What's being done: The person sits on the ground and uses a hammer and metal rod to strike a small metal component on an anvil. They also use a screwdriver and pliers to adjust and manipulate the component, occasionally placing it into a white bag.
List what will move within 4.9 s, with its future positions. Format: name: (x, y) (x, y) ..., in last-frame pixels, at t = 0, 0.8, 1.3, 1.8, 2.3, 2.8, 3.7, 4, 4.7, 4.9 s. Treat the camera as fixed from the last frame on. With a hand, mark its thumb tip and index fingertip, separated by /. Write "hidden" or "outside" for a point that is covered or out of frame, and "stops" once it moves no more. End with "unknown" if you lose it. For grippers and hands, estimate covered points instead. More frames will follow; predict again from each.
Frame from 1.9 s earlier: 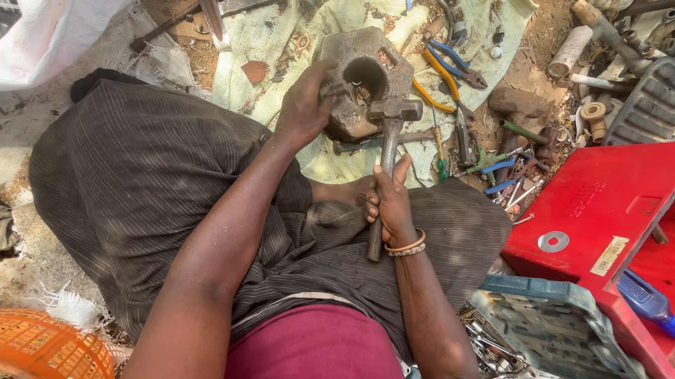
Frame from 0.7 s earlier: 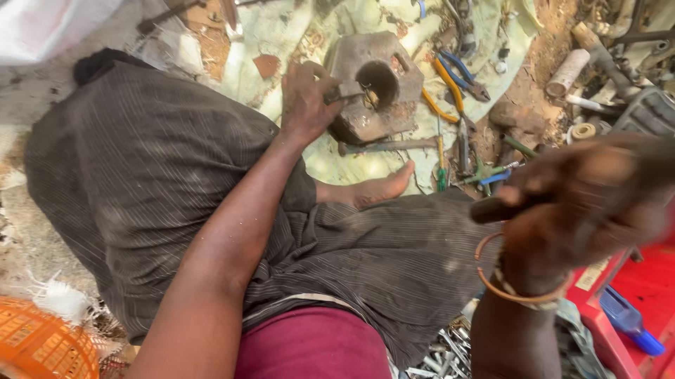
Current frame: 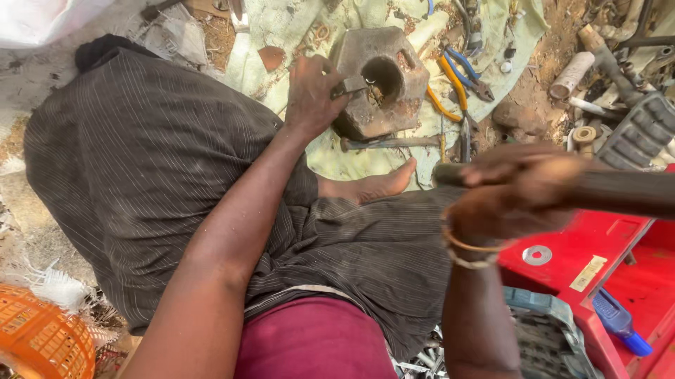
steel hammer: (601, 189) (388, 110) (384, 109) (405, 160) (408, 165) (412, 170) (402, 159) (395, 161) stops
small finned metal component: (351, 85) (353, 94) (353, 87) (394, 51) (394, 51) (394, 51) (371, 102) (393, 123) (341, 134) (342, 133)
blue-handled cutters: (499, 195) (499, 195) (499, 195) (499, 195) (499, 195) (499, 195) (499, 195) (499, 195) (499, 195) (507, 208)
left hand: (353, 99)/(343, 86) (351, 98)/(352, 81) (357, 96)/(349, 86) (347, 144)/(348, 141) (364, 172)/(374, 164) unknown
right hand: (547, 179)/(509, 159) (383, 154)/(385, 164) (371, 158)/(375, 172) (403, 182)/(391, 194) (399, 183)/(391, 194) (393, 192)/(392, 197) (406, 170)/(421, 157) (445, 169)/(452, 168) (479, 185)/(487, 170) (481, 221)/(487, 211)

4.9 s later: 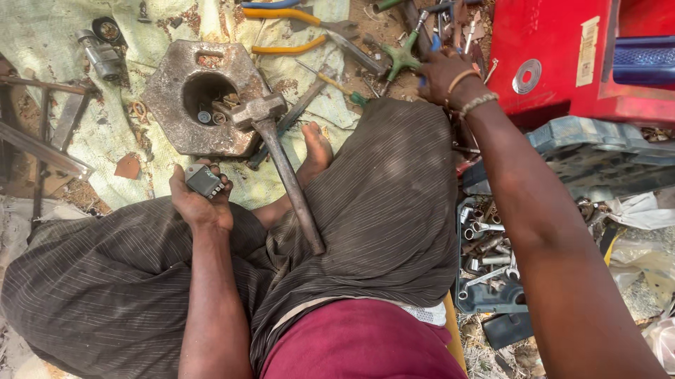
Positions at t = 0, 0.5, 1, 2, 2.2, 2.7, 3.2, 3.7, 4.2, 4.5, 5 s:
small finned metal component: (205, 182) (203, 183) (206, 182) (197, 177) (193, 179) (195, 180) (185, 176) (180, 176) (178, 175) (180, 177) (187, 175)
blue-handled screwdriver: hidden hidden hidden (412, 91) (287, 191) (250, 209) (225, 209) (247, 215) (243, 212) (252, 206) (242, 195)
blue-handled cutters: (435, 47) (439, 61) stops
left hand: (172, 170)/(202, 162) (171, 170)/(199, 164) (171, 172)/(201, 166) (167, 170)/(189, 164) (162, 165)/(188, 163) (164, 165)/(191, 166) (157, 166)/(179, 166) (149, 169)/(179, 164) (147, 170)/(182, 162) (158, 167)/(184, 159) (169, 163)/(194, 158)
right hand: (418, 90)/(417, 73) (436, 115)/(435, 100) (428, 114)/(430, 102) (413, 96)/(398, 91) (296, 197)/(287, 178) (248, 218)/(241, 203) (247, 223)/(227, 210) (247, 226)/(240, 205) (236, 221)/(232, 199) (253, 214)/(248, 195) (251, 205)/(237, 194)

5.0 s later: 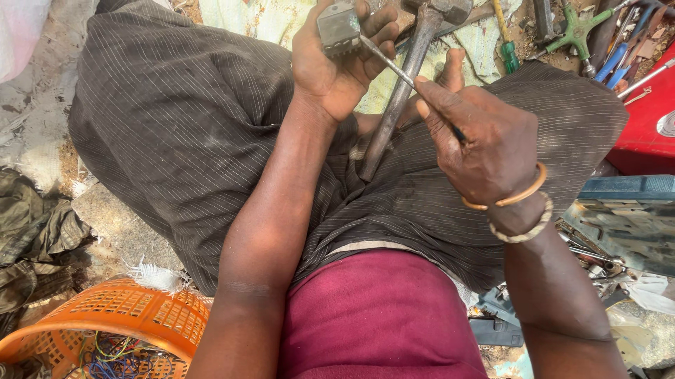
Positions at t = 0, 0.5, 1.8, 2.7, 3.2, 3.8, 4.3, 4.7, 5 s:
steel hammer: (417, 55) (417, 55) (417, 55) (427, 40) (428, 41) outside outside outside outside
small finned metal component: (340, 27) (360, 39) (322, 44) outside outside outside stops
blue-handled screwdriver: (422, 92) (441, 84) (405, 92) hidden hidden hidden hidden hidden hidden
left hand: outside/(364, 12) outside/(378, 16) (316, 7)/(321, 27) outside (338, 6)/outside (345, 10)/outside (346, 11)/outside (344, 12)/outside (341, 14)/outside
right hand: (420, 108)/(420, 86) (446, 91)/(434, 73) (416, 93)/(411, 72) (405, 66)/(406, 60) (412, 64)/(407, 58) (402, 50)/(423, 23) (415, 29)/outside (522, 2)/outside (454, 20)/outside

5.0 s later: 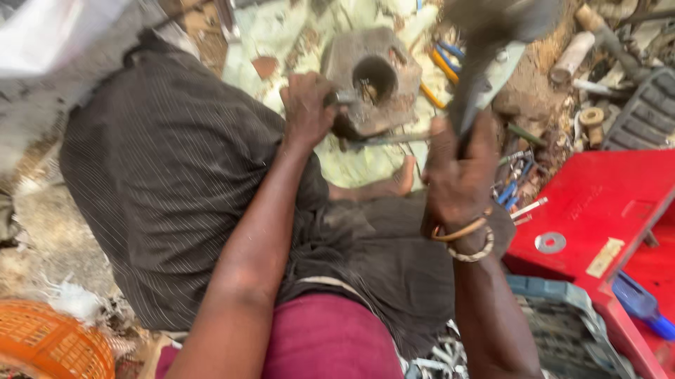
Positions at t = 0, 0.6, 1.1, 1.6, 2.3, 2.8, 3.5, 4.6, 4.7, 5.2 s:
steel hammer: (477, 58) (604, 112) (617, 128) (626, 157) (408, 112) (405, 123) (379, 112) (391, 155) stops
small finned metal component: (343, 98) (341, 103) (343, 95) (346, 100) (337, 112) (343, 116) (342, 103) (356, 101) stops
left hand: (342, 108)/(335, 94) (341, 113)/(331, 100) (342, 108)/(334, 94) (344, 111)/(335, 99) (342, 113)/(337, 102) (337, 111)/(333, 96) (343, 112)/(333, 99) (315, 39)/(315, 38) (311, 37)/(316, 34) (304, 17)/(306, 17)
right hand: (434, 130)/(447, 124) (495, 135)/(504, 126) (487, 143)/(502, 132) (492, 138)/(509, 121) (394, 146)/(405, 143) (388, 152)/(396, 158) (376, 145)/(385, 151) (381, 164)/(374, 175) (380, 165)/(374, 175) (375, 168)/(377, 175)

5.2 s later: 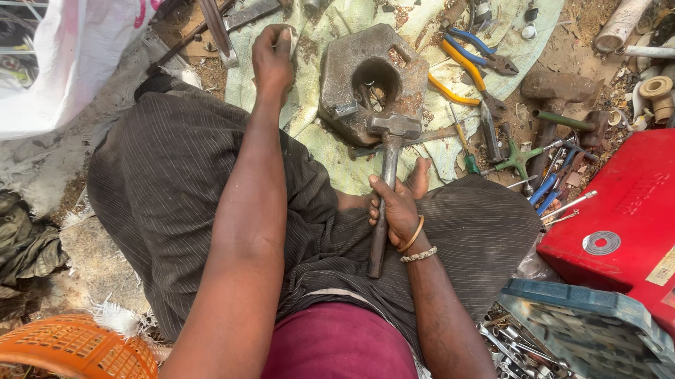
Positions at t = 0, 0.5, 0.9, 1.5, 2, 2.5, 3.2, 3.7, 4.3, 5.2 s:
small finned metal component: (346, 108) (346, 108) (346, 108) (346, 108) (346, 108) (347, 113) (338, 117) (353, 127) (396, 177) (335, 160)
blue-handled screwdriver: hidden hidden hidden hidden hidden hidden hidden (522, 193) (420, 222) (375, 229)
small white ring: hidden (270, 35) (264, 58) (303, 81) (303, 81) (303, 81) (303, 81) (303, 81) (303, 81) hidden
left hand: (288, 33)/(291, 32) (272, 38)/(276, 16) (251, 49)/(244, 29) outside (369, 131)/(358, 96) (361, 132)/(355, 111) (352, 128)/(349, 111) (370, 142)/(365, 115) (381, 195)/(389, 146) (308, 121)/(324, 149)
right hand: (372, 178)/(377, 185) (371, 183)/(375, 185) (366, 183)/(372, 184) (372, 177)/(377, 179) (434, 185)/(445, 173) (550, 207)/(537, 210) (526, 217)/(521, 211) (528, 187)/(536, 182) (397, 199)/(407, 164) (376, 248)/(376, 220)

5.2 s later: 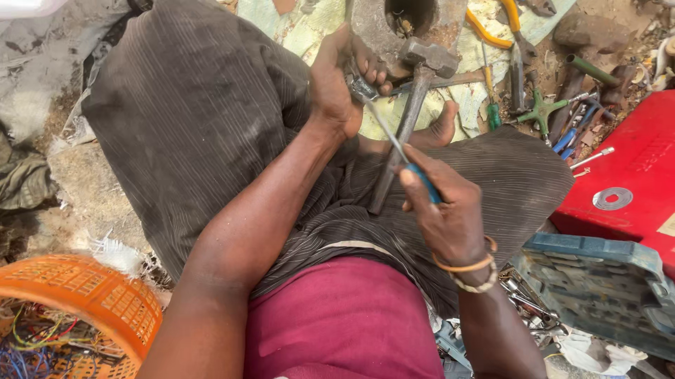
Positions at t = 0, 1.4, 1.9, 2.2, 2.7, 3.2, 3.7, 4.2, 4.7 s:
small finned metal component: (362, 86) (347, 95) (336, 80) (336, 77) (349, 84) (334, 71) (347, 85) (342, 81) (337, 78)
blue-handled screwdriver: (407, 160) (376, 129) (400, 137) (388, 136) (404, 131) (366, 133) (377, 114) (379, 120) (388, 133)
left hand: (340, 31)/(355, 67) (324, 49)/(345, 78) (330, 43)/(339, 60) (321, 42)/(336, 68) (344, 46)/(354, 70) (311, 41)/(332, 59) (346, 49)/(350, 73) (321, 38)/(326, 60) (326, 38)/(334, 63)
right hand: (407, 179)/(408, 151) (384, 157)/(374, 127) (393, 152)/(391, 127) (376, 145)/(374, 115) (395, 131)/(387, 109) (363, 141)/(369, 112) (392, 141)/(383, 111) (385, 150)/(373, 107) (385, 139)/(378, 122)

